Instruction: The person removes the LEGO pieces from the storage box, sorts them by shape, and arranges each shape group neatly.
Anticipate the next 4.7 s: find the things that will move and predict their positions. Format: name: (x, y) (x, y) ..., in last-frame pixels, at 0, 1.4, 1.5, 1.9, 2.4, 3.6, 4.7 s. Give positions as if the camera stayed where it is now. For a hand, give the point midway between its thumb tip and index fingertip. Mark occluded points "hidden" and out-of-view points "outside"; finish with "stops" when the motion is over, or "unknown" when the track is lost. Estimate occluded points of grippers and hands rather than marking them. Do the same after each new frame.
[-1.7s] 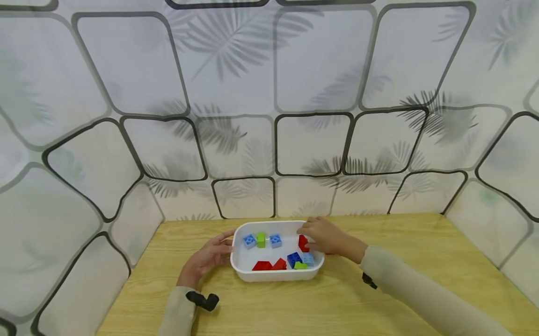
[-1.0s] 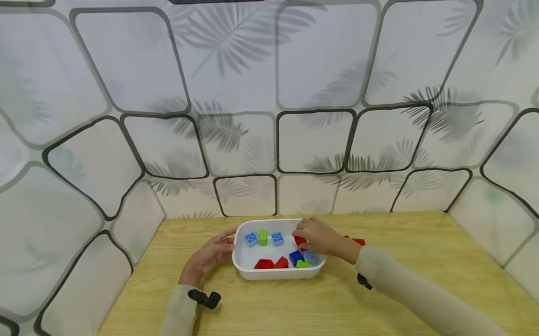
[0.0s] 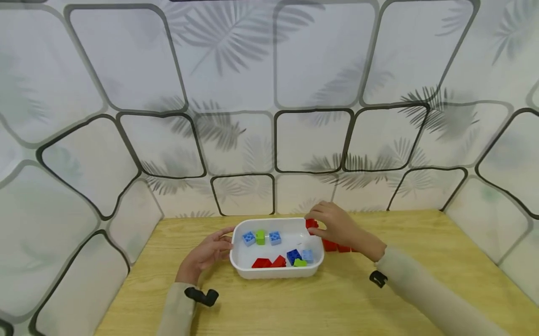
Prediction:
red LEGO brick: (312, 226) (372, 240) stops
right hand: (307, 226) (366, 237) stops

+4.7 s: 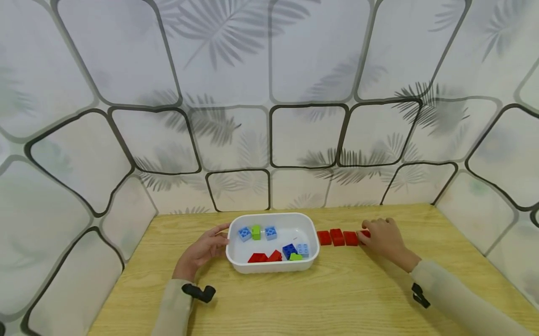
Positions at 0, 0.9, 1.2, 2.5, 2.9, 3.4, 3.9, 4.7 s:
red LEGO brick: (275, 257) (275, 257) (275, 257) (275, 256) (275, 251) (275, 246) (276, 242) (297, 236)
right hand: (361, 231) (328, 217) (303, 229) (275, 256) (276, 249) (275, 246) (278, 242) (299, 237)

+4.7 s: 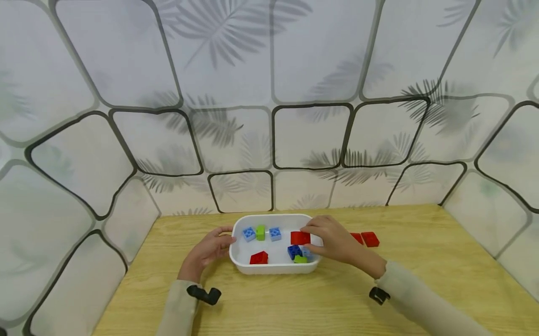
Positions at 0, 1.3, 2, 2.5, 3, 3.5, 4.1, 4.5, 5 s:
red LEGO brick: (301, 238) (365, 224) (381, 229) (385, 233) (387, 235) (386, 237) stops
right hand: (303, 239) (363, 224) (381, 231) (384, 233) (385, 237) (382, 238) (385, 242) (384, 238) (376, 226)

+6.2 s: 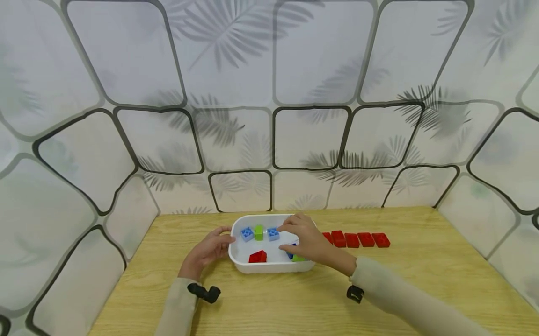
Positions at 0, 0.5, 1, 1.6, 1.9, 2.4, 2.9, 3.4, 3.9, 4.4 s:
red LEGO brick: (258, 257) (258, 257) (254, 254) (254, 254) (253, 253) (255, 250) (269, 240) (294, 232) (331, 219) (369, 218)
right hand: (278, 239) (264, 251) (258, 252) (255, 253) (255, 252) (256, 249) (268, 238) (295, 232) (330, 220) (366, 217)

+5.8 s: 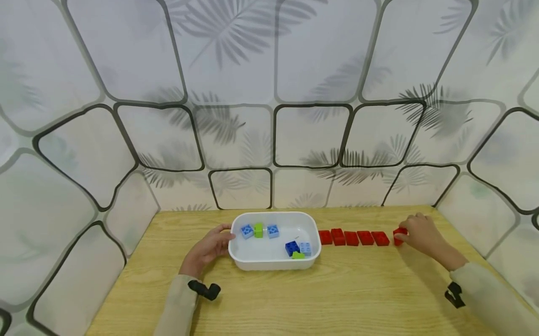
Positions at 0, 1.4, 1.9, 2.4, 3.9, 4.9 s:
right hand: (397, 236) (389, 232) (388, 232) (388, 232) (356, 213) (307, 233)

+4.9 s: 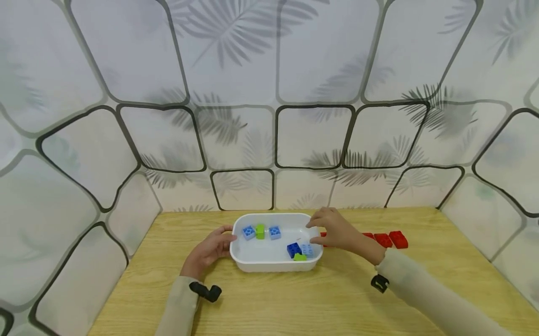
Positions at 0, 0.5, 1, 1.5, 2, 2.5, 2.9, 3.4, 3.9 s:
light blue square LEGO brick: (307, 249) (307, 249) (306, 248) (305, 244) (305, 242) (304, 242) (303, 240) (302, 238) (304, 229)
right hand: (309, 235) (303, 246) (302, 247) (301, 246) (300, 245) (300, 245) (298, 244) (297, 241) (302, 230)

